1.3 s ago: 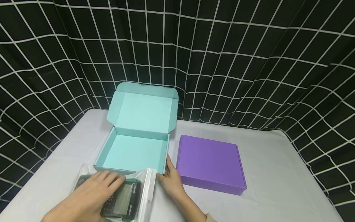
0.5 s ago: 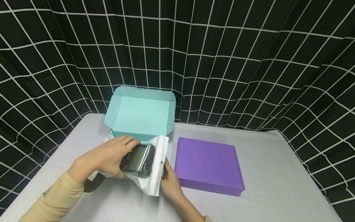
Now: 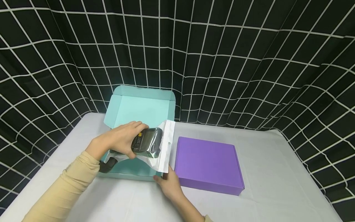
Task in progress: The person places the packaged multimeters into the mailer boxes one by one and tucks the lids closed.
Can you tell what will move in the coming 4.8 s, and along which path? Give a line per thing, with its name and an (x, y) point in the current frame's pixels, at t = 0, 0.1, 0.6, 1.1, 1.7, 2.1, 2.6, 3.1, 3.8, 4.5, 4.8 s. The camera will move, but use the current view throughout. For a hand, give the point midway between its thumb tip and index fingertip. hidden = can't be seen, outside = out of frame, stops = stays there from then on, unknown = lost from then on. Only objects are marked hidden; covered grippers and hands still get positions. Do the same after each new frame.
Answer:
multimeter in clear plastic bag: (140, 144) (141, 142) (140, 147) (139, 152) (138, 153) (138, 154) (138, 156) (132, 155) stops
teal mailer box: (140, 133) (140, 133) (140, 133) (140, 133) (140, 133) (140, 133) (140, 133) (140, 133) (140, 133) (141, 139) (138, 140)
left hand: (145, 143) (146, 142) (144, 147) (142, 151) (139, 155) (140, 155) (140, 158) (144, 141) (102, 106) (103, 113) (101, 117)
right hand: (160, 169) (160, 169) (162, 167) (163, 167) (163, 169) (162, 168) (162, 169) (165, 161) (182, 124) (177, 126) (174, 129)

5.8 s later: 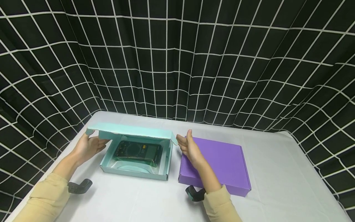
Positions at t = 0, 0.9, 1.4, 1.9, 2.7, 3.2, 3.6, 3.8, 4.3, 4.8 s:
teal mailer box: (138, 146) (137, 146) (137, 152) (137, 153) (136, 156) stops
left hand: (104, 130) (95, 129) (94, 146) (95, 151) (96, 165) (98, 168) (101, 170) (101, 171) (103, 170) (104, 168)
right hand: (186, 133) (182, 133) (180, 151) (172, 162) (167, 177) (167, 179) (166, 181) (166, 182) (166, 183) (169, 177)

